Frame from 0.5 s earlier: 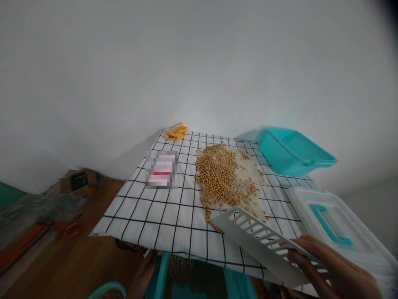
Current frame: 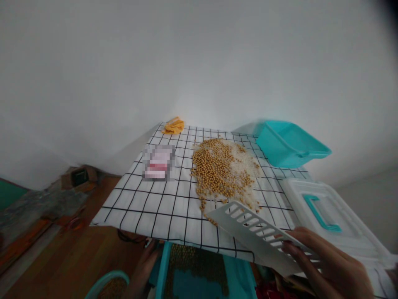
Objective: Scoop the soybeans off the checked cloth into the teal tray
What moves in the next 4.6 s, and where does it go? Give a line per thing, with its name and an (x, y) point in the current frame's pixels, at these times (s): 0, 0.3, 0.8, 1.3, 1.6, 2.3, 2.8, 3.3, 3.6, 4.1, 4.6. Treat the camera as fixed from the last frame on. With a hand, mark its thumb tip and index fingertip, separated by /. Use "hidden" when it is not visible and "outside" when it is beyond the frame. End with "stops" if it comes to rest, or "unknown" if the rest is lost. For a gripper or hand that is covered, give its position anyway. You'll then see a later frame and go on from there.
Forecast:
white slotted plastic scraper: (258, 236) (259, 240) (260, 259) (251, 179) (242, 179) (238, 182) (238, 186) (234, 196) (234, 199) (232, 204) (235, 206)
teal tray with beans: (202, 274) (203, 277) (200, 275) (201, 277) (202, 279) (202, 277) (202, 279) (202, 278) (202, 278) (203, 281) (204, 287)
right hand: (287, 248)/(276, 243) (287, 252)/(275, 245) (298, 270)/(281, 263) (267, 173)/(265, 179) (257, 174)/(255, 177) (253, 180)/(251, 184) (255, 184)/(254, 189) (255, 194)/(252, 199) (252, 196)/(250, 201) (253, 201)/(251, 204) (254, 202)/(251, 208)

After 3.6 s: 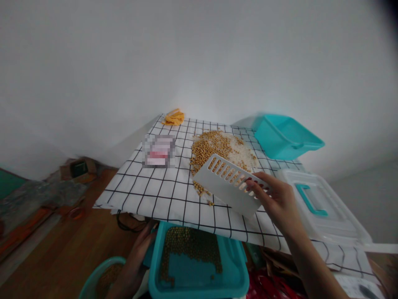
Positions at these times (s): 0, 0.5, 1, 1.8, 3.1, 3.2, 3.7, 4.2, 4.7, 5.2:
white slotted plastic scraper: (228, 184) (226, 188) (229, 190) (230, 194) (228, 202) (228, 202) (228, 203) (243, 199) (244, 209) (244, 209)
left hand: (156, 225)/(160, 215) (161, 243)/(162, 230) (164, 230)/(164, 232) (154, 231)/(157, 222) (160, 228)/(166, 220) (159, 229)/(162, 220) (158, 229)/(162, 219) (156, 229)/(162, 220) (176, 227)/(173, 204) (160, 230)/(164, 232)
right hand: (245, 180)/(244, 185) (245, 185)/(244, 188) (247, 186)/(244, 192) (247, 190)/(244, 196) (244, 195)/(244, 198) (244, 196)/(244, 199) (247, 199)/(243, 203) (261, 192)/(258, 195) (262, 201)/(260, 208) (265, 203)/(261, 209)

